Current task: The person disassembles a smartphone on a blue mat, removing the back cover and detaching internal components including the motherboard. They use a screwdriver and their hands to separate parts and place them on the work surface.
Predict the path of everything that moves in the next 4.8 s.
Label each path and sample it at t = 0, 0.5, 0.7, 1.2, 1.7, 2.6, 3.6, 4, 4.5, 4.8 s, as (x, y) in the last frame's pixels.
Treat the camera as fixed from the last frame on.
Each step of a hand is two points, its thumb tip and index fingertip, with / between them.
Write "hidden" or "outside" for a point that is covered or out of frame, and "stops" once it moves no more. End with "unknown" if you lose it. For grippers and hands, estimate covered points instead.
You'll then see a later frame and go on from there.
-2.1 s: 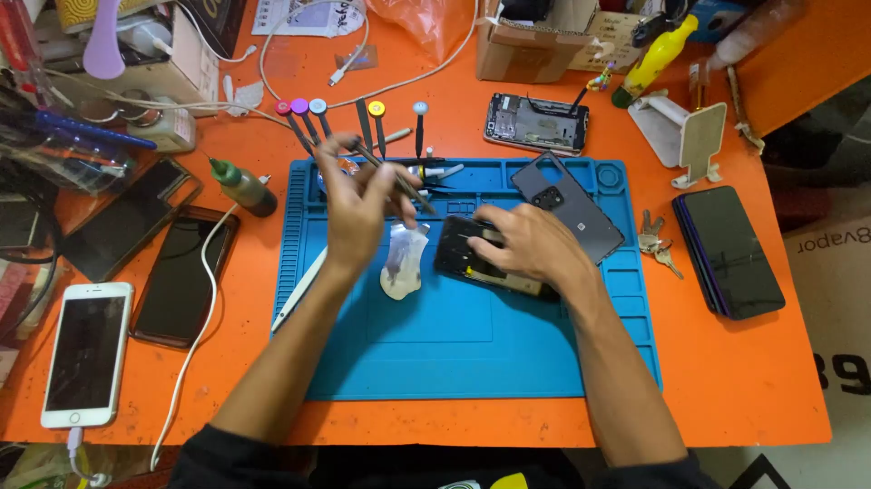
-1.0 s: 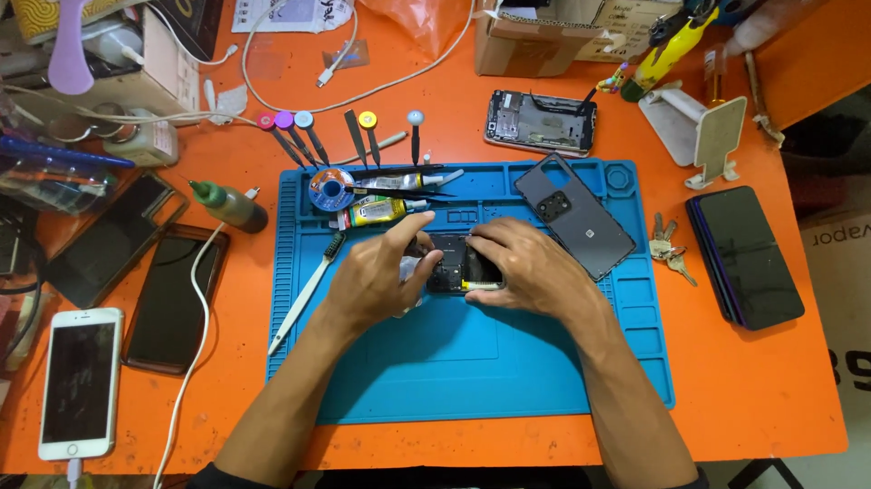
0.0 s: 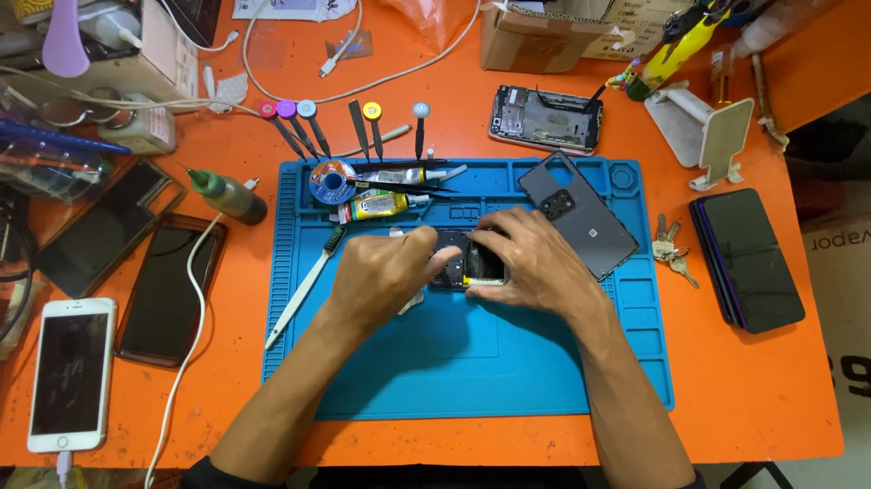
metal precision screwdriver: (431, 251) (432, 252) (422, 246) (425, 249) (428, 250) (407, 237) (411, 238) (410, 241) (432, 238) (460, 208)
left hand: (454, 255)/(432, 249) (441, 265)/(451, 239) (435, 251)/(427, 232) (433, 256)/(435, 236) (429, 264)/(441, 227) (429, 239)/(414, 211) (431, 241)/(418, 216) (431, 242)/(416, 216) (398, 215)/(386, 220) (406, 247)/(380, 230)
right hand: (471, 290)/(472, 241) (470, 291)/(472, 240) (471, 291)/(473, 240) (469, 292)/(472, 239) (469, 292)/(472, 239) (468, 269)/(460, 250) (465, 268)/(458, 251) (460, 270)/(455, 250) (468, 251)/(460, 251) (485, 232)/(475, 230)

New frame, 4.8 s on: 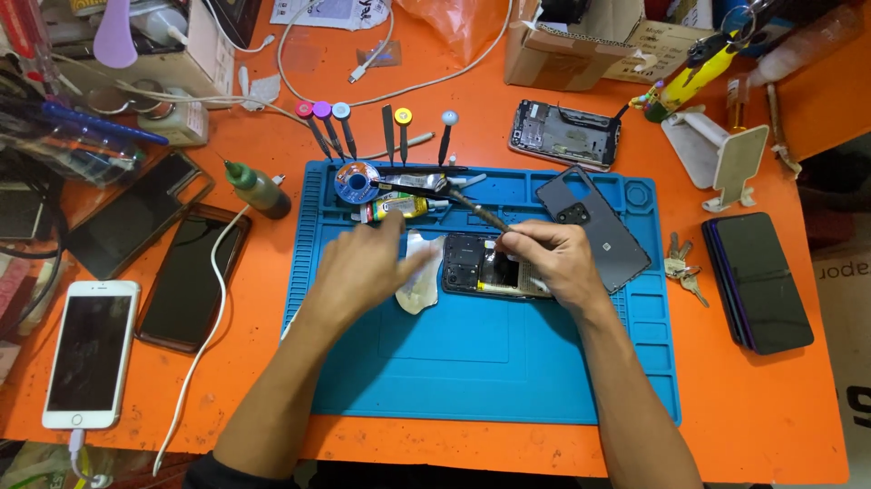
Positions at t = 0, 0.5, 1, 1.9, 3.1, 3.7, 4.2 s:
metal precision screwdriver: (482, 213) (485, 210) (486, 210) (460, 232) (440, 244) (459, 251) hidden
silver foil sheet: (419, 274) (427, 276) (374, 193) (401, 180) stops
left hand: (427, 247)/(402, 230) (436, 274)/(416, 231) (401, 218)/(418, 197) (458, 234)/(447, 195) (448, 251)/(451, 218) (455, 261)/(476, 240) (464, 259)/(475, 220)
right hand: (504, 238)/(495, 236) (508, 234)/(500, 230) (510, 236)/(501, 236) (490, 257)/(483, 258) (495, 259)/(491, 259) stops

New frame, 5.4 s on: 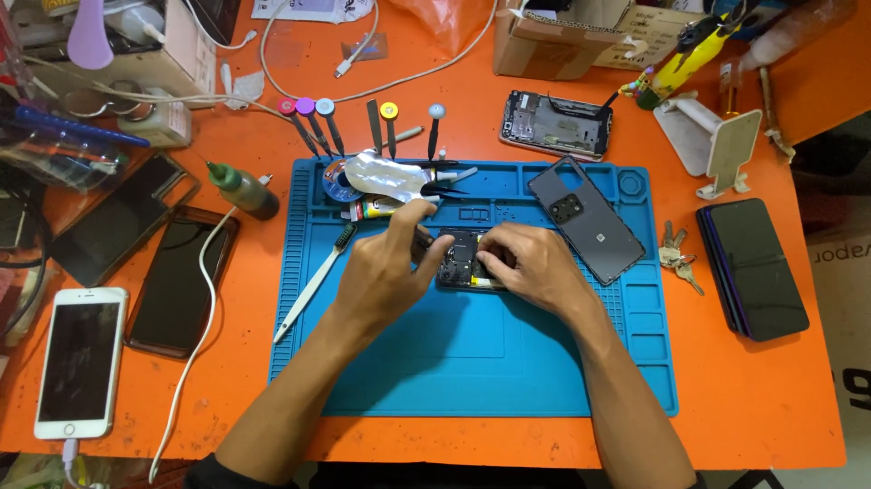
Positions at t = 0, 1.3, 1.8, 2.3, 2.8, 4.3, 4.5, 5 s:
metal precision screwdriver: (425, 239) (427, 239) (428, 241) (425, 240) (416, 230) (440, 238) (444, 241) (456, 247)
left hand: (447, 240)/(437, 210) (444, 241)/(438, 211) (446, 243)/(438, 213) (446, 241)/(433, 211) (440, 233)/(426, 198) (456, 249)/(447, 214) (461, 252)/(454, 213) (464, 255)/(465, 219)
right hand: (484, 254)/(482, 252) (483, 254)/(478, 251) (480, 254)/(475, 252) (464, 260)/(457, 257) (514, 215)/(509, 211) (491, 257)/(491, 237) stops

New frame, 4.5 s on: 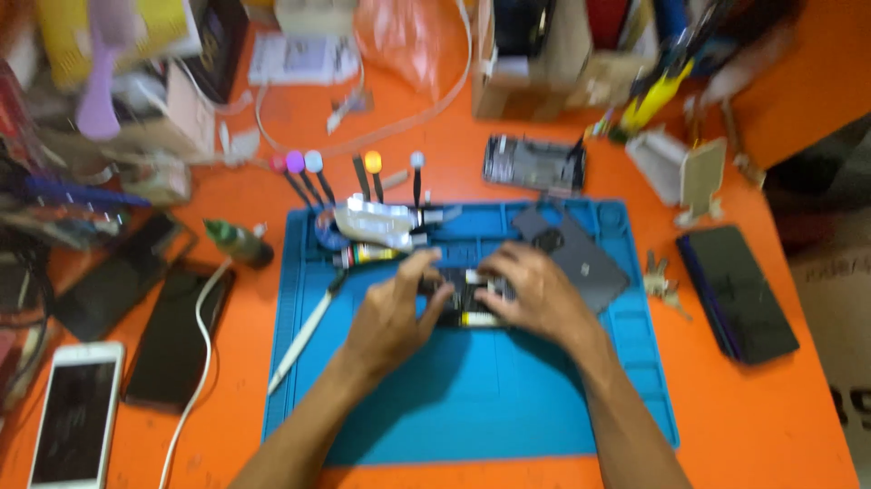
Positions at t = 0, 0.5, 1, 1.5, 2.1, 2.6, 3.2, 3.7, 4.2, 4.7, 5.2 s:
metal precision screwdriver: (430, 281) (442, 286) (451, 289) (442, 290) (434, 285) (428, 281) (431, 296) (442, 302) (453, 308) (445, 308) (442, 307)
left hand: (447, 291)/(438, 253) (451, 293)/(449, 259) (448, 299)/(462, 272) (444, 297)/(454, 265) (460, 288)/(443, 282) (448, 284)/(436, 272) (447, 299)/(440, 282) (451, 323)/(464, 312) (449, 321)/(454, 312) (444, 319)/(471, 284) (451, 313)/(459, 290)
right hand: (478, 295)/(478, 271) (479, 294)/(477, 272) (478, 295)/(475, 272) (478, 295)/(476, 272) (477, 293)/(475, 273) (468, 295)/(463, 288) stops

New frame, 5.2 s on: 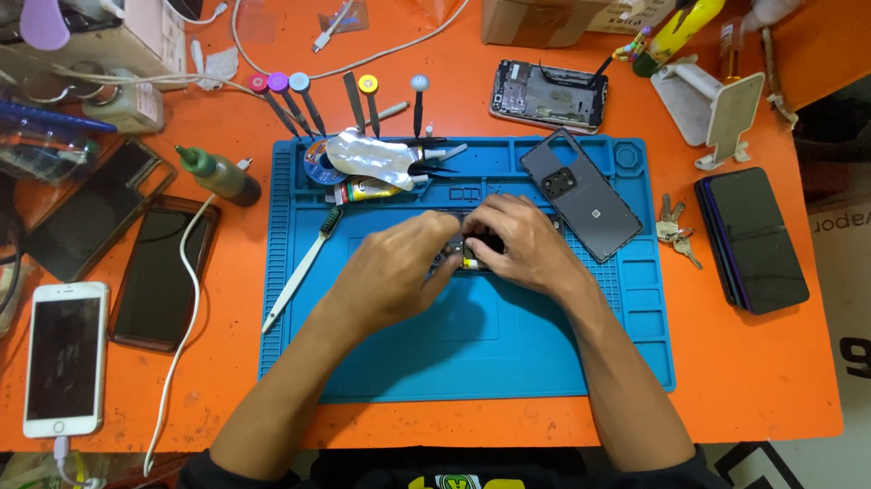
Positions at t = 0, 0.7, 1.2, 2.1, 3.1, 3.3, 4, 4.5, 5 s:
opened black smartphone: (490, 243) (489, 240) (490, 241) (489, 242) (491, 254) (490, 254) (444, 214) (437, 214) (457, 247)
metal precision screwdriver: (446, 250) (439, 245) (434, 242) (403, 212) (392, 281) (401, 319) stops
left hand: (456, 256)/(466, 232) (451, 265)/(470, 234) (462, 245)/(444, 236) (420, 212)/(404, 197) (398, 262)/(400, 241) (402, 225)/(404, 232) (432, 225)/(434, 175) (433, 222)/(424, 186) (458, 244)/(458, 198)
right hand: (469, 240)/(469, 233) (467, 239)/(469, 230) (473, 244)/(468, 240) (482, 257)/(482, 210) (477, 244)/(483, 222) (495, 236)/(481, 224) (506, 226)/(516, 179) (474, 224)/(462, 222) (521, 194)/(512, 180)

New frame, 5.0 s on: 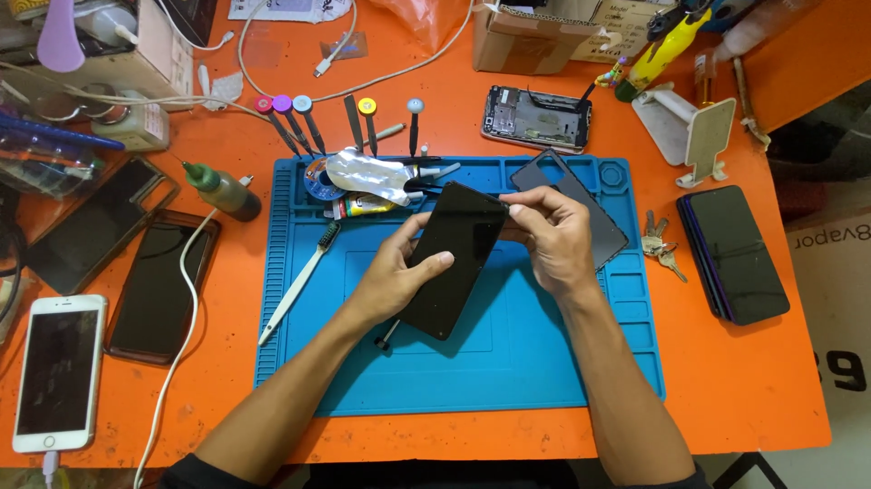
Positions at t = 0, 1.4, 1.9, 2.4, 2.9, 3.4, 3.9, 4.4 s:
opened black smartphone: (450, 259) (446, 314) (458, 180) (422, 209) (423, 212) stops
left hand: (451, 256)/(451, 212) (451, 313)/(474, 266) (433, 242)/(399, 175) (449, 264)/(400, 179) (449, 265)/(401, 182) (452, 258)/(434, 196) (448, 252)/(437, 208) (445, 254)/(438, 209)
right hand: (511, 208)/(503, 195) (494, 272)/(468, 247) (510, 232)/(532, 199) (456, 282)/(452, 259) (465, 277)/(467, 268) (459, 281)/(472, 289) (441, 290)/(447, 259) (457, 281)/(449, 253)

